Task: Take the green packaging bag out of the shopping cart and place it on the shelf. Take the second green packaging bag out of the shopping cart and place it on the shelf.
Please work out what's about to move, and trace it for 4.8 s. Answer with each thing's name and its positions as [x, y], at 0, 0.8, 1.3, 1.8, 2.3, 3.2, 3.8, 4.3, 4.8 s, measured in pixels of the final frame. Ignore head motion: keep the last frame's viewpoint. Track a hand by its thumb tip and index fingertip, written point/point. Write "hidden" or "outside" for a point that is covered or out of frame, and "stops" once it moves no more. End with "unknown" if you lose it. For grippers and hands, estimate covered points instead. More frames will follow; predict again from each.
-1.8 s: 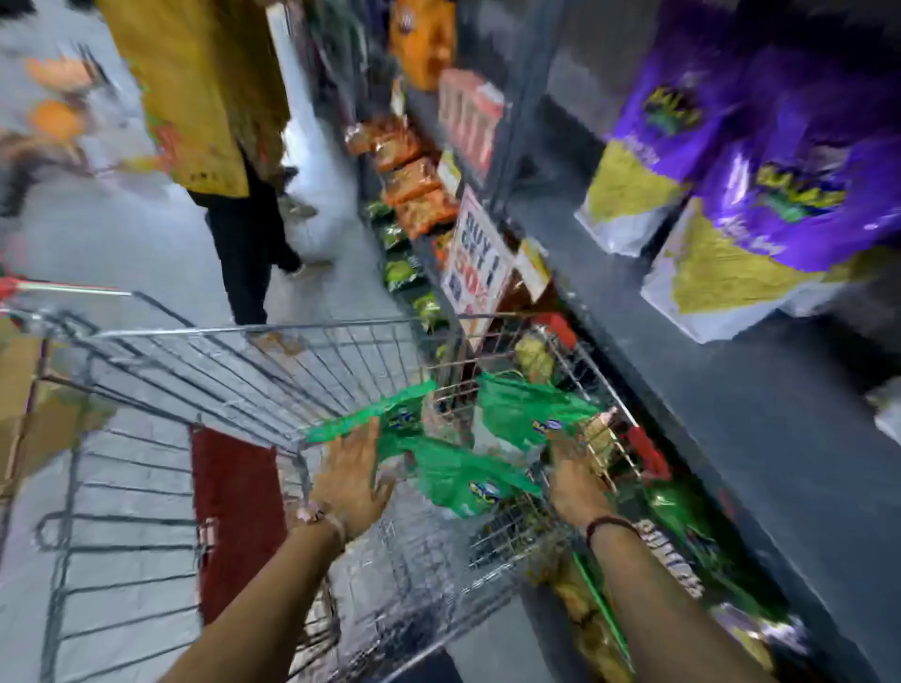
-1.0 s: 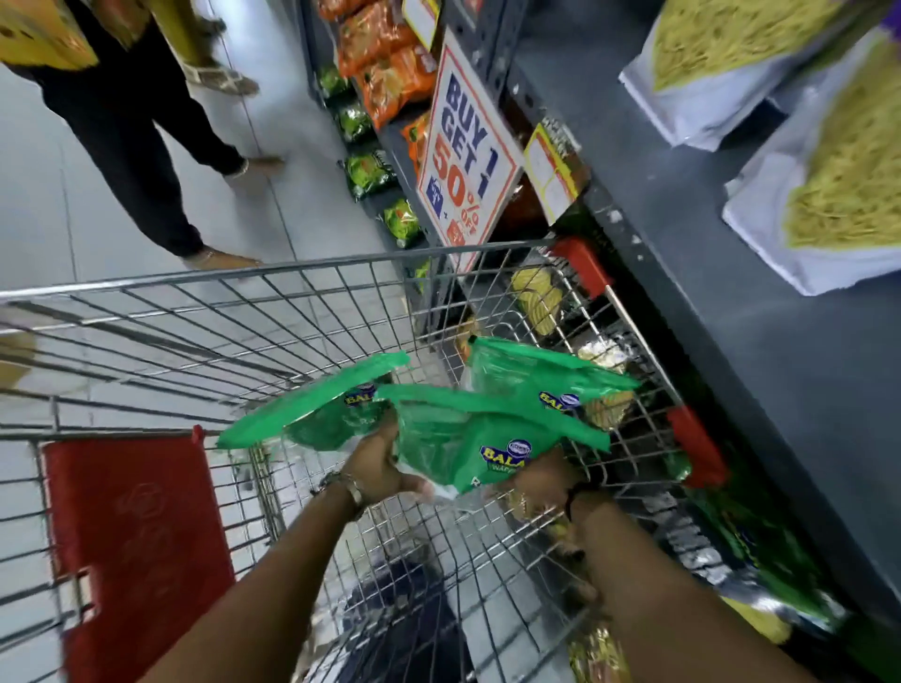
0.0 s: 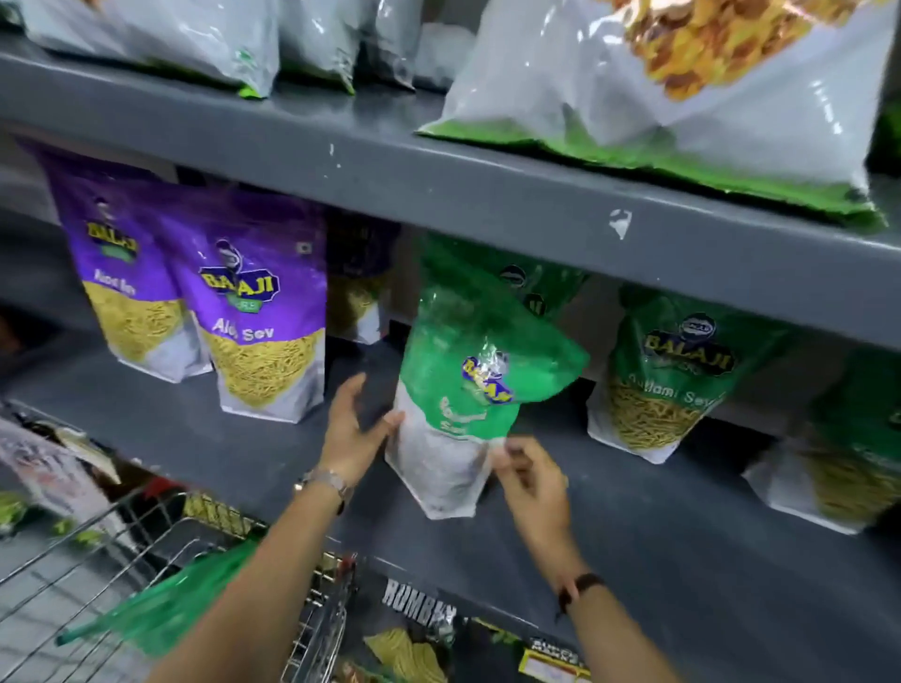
green Balaji Ratlami Sev bag: [465, 399] [447, 370] [438, 368] stops
green Balaji Ratlami Sev bag: [176, 603] [176, 603] [176, 603] [176, 603] [200, 599] [639, 450] [718, 482] [672, 459] [727, 433]
left hand: [402, 416]/[368, 381] [414, 447]/[396, 387] [376, 452]/[342, 414] outside [174, 647]/[158, 614] [575, 537]/[546, 451] [645, 553]/[601, 495] [634, 546]/[599, 456] [586, 495]/[544, 434]
right hand: [484, 445]/[485, 455] [462, 466]/[500, 389] [457, 468]/[519, 420] [235, 647]/[249, 608] [218, 650]/[236, 611] [625, 555]/[660, 504] [747, 528]/[695, 488] [659, 548]/[706, 471] [638, 531]/[733, 491]

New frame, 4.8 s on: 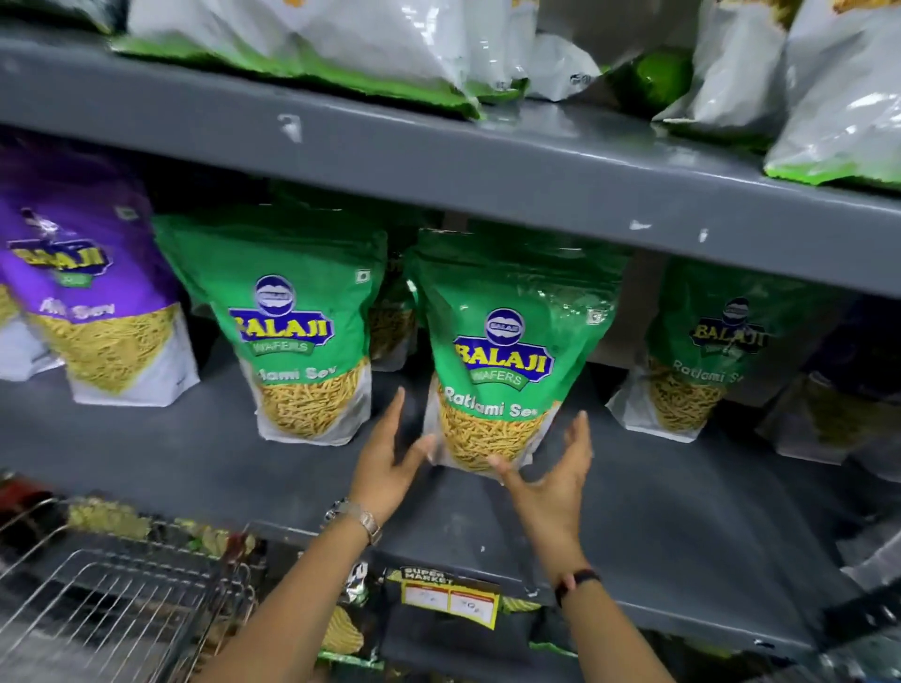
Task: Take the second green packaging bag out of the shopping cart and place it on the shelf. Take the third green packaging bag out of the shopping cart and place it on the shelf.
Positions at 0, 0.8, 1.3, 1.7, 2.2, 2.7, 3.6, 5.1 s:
green Balaji Ratlami Sev bag: outside outside outside outside [647, 480] [711, 430] [704, 424] [772, 459]
left hand: [439, 429]/[404, 382] outside outside outside [615, 595]/[560, 489] [642, 469]/[591, 412] [654, 491]/[639, 439] [485, 456]/[403, 397]
right hand: [486, 454]/[567, 408] outside outside outside/[20, 576] [666, 608]/[660, 521] [712, 494]/[717, 492] [703, 514]/[731, 451] [525, 496]/[561, 445]

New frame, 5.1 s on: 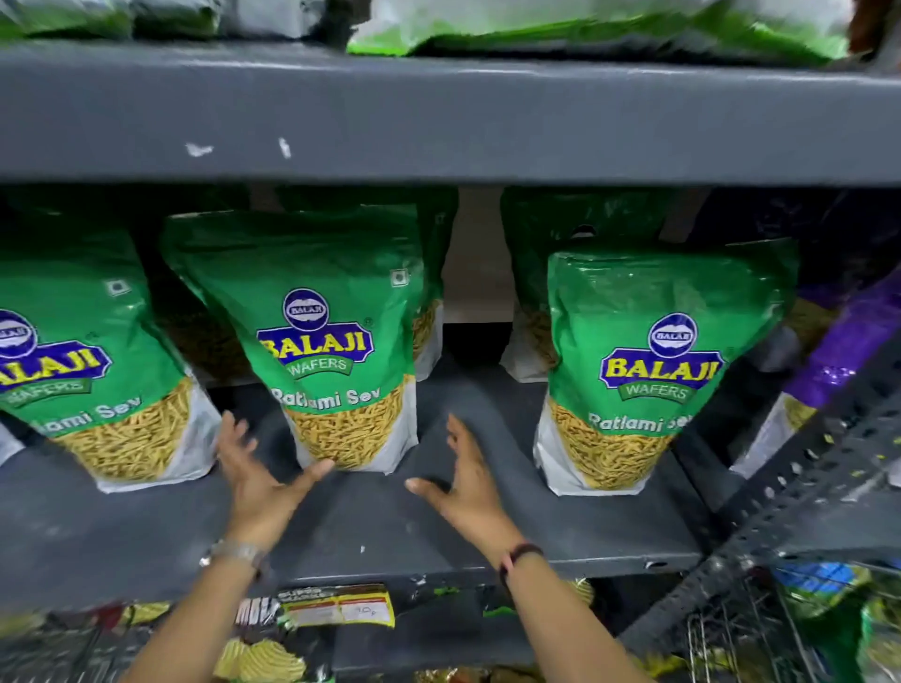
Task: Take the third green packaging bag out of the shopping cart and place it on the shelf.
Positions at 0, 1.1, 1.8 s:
green Balaji Ratlami Sev bag: [77, 362] [77, 362] [80, 382]
left hand: [344, 451]/[252, 408] [172, 498]/[80, 484] [144, 514]/[104, 448]
right hand: [404, 480]/[441, 417] [258, 530]/[262, 486] [193, 504]/[227, 448]

